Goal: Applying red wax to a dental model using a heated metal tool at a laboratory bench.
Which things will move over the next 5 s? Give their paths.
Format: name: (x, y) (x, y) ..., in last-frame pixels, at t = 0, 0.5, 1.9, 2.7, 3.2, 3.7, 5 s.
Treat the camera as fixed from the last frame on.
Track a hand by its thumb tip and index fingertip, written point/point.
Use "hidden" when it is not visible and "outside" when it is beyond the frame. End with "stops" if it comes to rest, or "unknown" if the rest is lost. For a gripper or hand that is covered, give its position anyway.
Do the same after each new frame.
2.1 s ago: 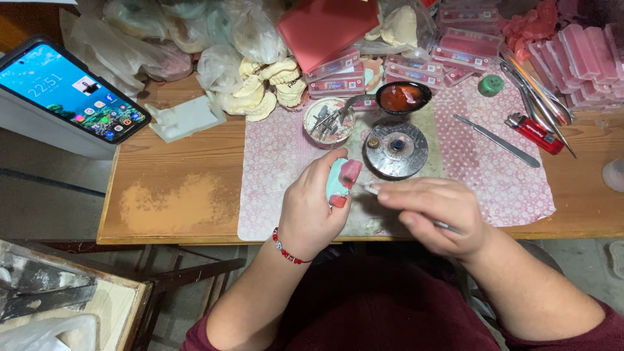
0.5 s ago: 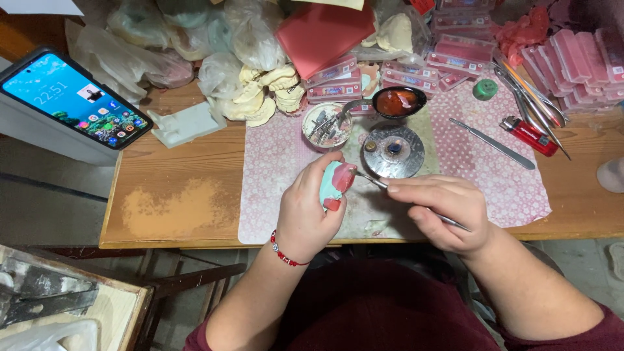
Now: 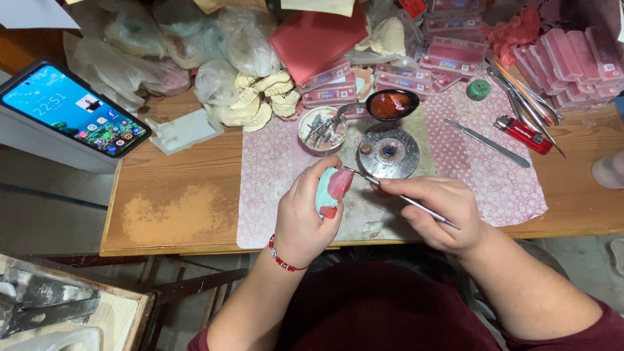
mint green dental model: (325, 191) (323, 190) (339, 204) (362, 222) (364, 215) (332, 195) (341, 190)
red wax denture base: (337, 188) (338, 186) (360, 206) (381, 220) (383, 216) (349, 215) (346, 211)
metal wax spatula: (402, 197) (457, 145) (400, 185) (405, 184) (408, 180) (478, 156) (453, 175)
left hand: (327, 201)/(334, 158) (329, 198)/(330, 157) (353, 221)/(351, 173) (369, 251)/(363, 201) (371, 241)/(369, 192) (341, 209)/(337, 187) (342, 197)/(355, 181)
right hand: (408, 211)/(385, 187) (453, 147)/(435, 128) (367, 217)/(383, 192) (378, 214)/(390, 194) (384, 211)/(398, 190) (455, 250)/(462, 141) (500, 166)/(488, 151)

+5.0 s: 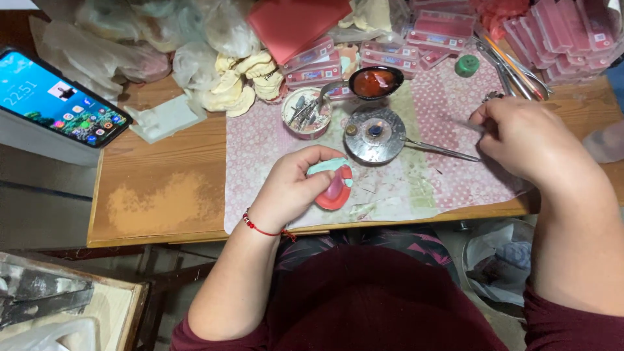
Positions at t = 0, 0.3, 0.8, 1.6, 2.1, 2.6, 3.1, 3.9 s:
flat steel scalpel: hidden (422, 164) (363, 185) (363, 186) (363, 184) stops
right hand: (491, 140)/(479, 126) (441, 173)/(421, 155) (381, 191)/(375, 189) (377, 186)/(374, 188) stops

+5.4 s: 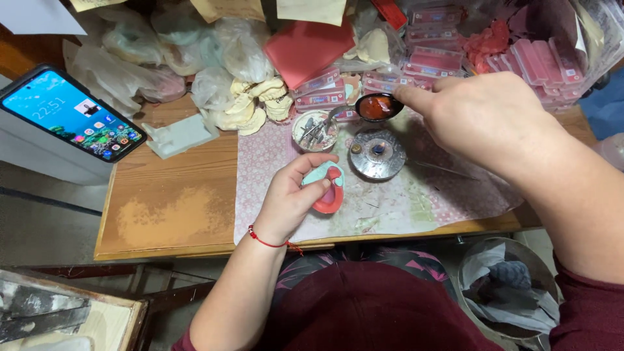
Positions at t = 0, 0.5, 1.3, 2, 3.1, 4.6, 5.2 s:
mint green dental model: (321, 175) (327, 174) (333, 175) stops
red wax denture base: (329, 195) (335, 195) (343, 195) (346, 195) (351, 193) stops
metal wax spatula: (444, 168) (444, 168) (444, 168) hidden (441, 125) (409, 176) (410, 179)
flat steel scalpel: hidden (460, 126) (473, 130) (488, 136) stops
right hand: (443, 116)/(400, 88) (471, 131)/(475, 131) (393, 98)/(390, 95) (475, 173)/(442, 159) (453, 124)/(440, 119) (414, 179)/(398, 175) (419, 180)/(402, 176)

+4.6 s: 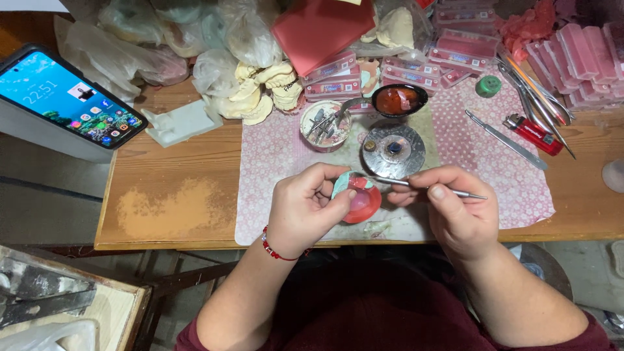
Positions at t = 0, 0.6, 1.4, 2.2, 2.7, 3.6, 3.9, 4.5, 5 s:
mint green dental model: (346, 182) (343, 182) (343, 182) (340, 180) (332, 170) (350, 190) (356, 207) (360, 213) (358, 215)
red wax denture base: (362, 201) (361, 200) (360, 201) (358, 200) (348, 190) (370, 192) (376, 200) (383, 207) (381, 207)
metal wax spatula: (425, 187) (427, 190) (425, 195) (471, 141) (470, 142) (416, 172) (418, 176) (421, 178) (421, 183)
left hand: (347, 191)/(347, 174) (345, 190)/(345, 173) (344, 190)/(344, 173) (347, 192)/(343, 174) (338, 186)/(326, 164) (358, 223)/(344, 171) (373, 234)/(372, 177) (373, 239)/(373, 188) (369, 235)/(372, 191)
right hand: (432, 191)/(413, 184) (437, 192)/(417, 186) (435, 197)/(417, 193) (476, 142)/(462, 130) (476, 143)/(465, 138) (379, 188)/(398, 195) (384, 196)/(402, 203) (390, 200)/(413, 212) (390, 201)/(413, 220)

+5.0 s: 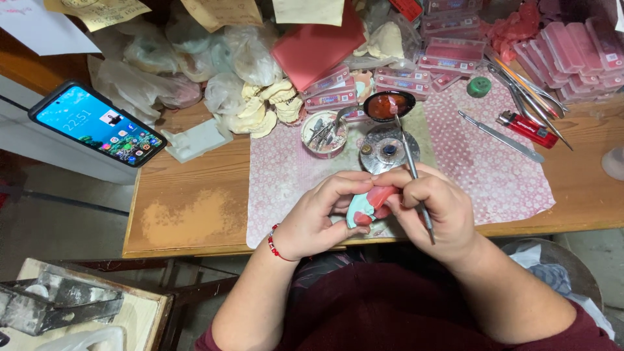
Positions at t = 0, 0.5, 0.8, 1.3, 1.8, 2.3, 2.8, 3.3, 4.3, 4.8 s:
mint green dental model: (358, 209) (356, 209) (358, 209) (358, 206) (363, 207) (360, 206) (351, 202) (352, 202) (296, 182) (296, 191)
red wax denture base: (378, 201) (379, 202) (380, 200) (377, 196) (377, 198) (377, 196) (371, 207) (371, 206) (388, 194) (353, 196)
metal wax spatula: (414, 175) (413, 178) (416, 178) (420, 169) (425, 174) (425, 175) (415, 177) (416, 176) (441, 169) (376, 175)
left hand: (370, 228)/(370, 186) (370, 227)/(370, 186) (372, 229)/(370, 188) (372, 223)/(368, 182) (372, 217)/(372, 186) (375, 221)/(370, 184) (351, 207)/(366, 170) (350, 207)/(370, 172) (294, 185)/(289, 164) (297, 194)/(291, 178)
right hand: (386, 194)/(408, 210) (384, 196)/(406, 215) (386, 195)/(408, 212) (382, 195)/(413, 194) (386, 190)/(415, 202) (387, 190)/(414, 205) (376, 194)/(402, 212) (375, 193)/(406, 211) (392, 190)/(423, 205) (353, 188)/(364, 204)

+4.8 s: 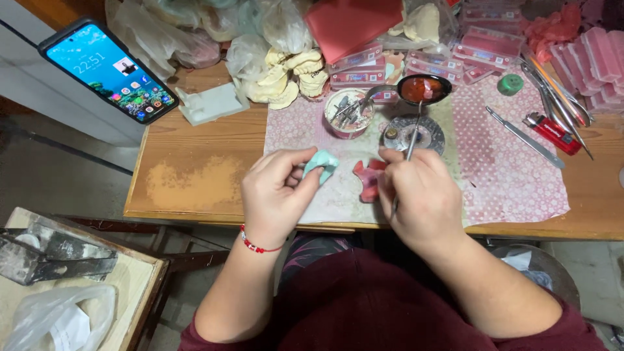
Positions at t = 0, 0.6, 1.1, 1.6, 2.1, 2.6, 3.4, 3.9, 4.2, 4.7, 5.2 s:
mint green dental model: (321, 166) (331, 184) (340, 184) (318, 169) (300, 164) hidden hidden hidden hidden hidden hidden
red wax denture base: (371, 180) (367, 174) (367, 174) (367, 174) (367, 172) (351, 147) (367, 139) (353, 138) (358, 141) (359, 143) (367, 147)
metal wax spatula: (409, 158) (390, 172) (405, 180) (418, 187) (401, 182) (476, 164) (479, 150) (475, 148) (479, 148) stops
left hand: (320, 169)/(316, 152) (320, 189)/(331, 179) (330, 186)/(325, 163) (313, 167)/(305, 146) (321, 162)/(319, 147) (354, 137)/(359, 127) (365, 125)/(363, 116) (356, 121)/(349, 124) (363, 124)/(353, 125) (364, 128)/(355, 124) (366, 133)/(363, 132)
right hand: (381, 169)/(391, 187) (344, 188)/(371, 208) (623, 250)/outside (395, 205)/(394, 210) (379, 206)/(385, 214) (466, 153)/(455, 128) (476, 146)/(462, 141) (484, 138)/(468, 139) (486, 139)/(470, 140) (487, 138)/(470, 139) (484, 141)/(464, 141)

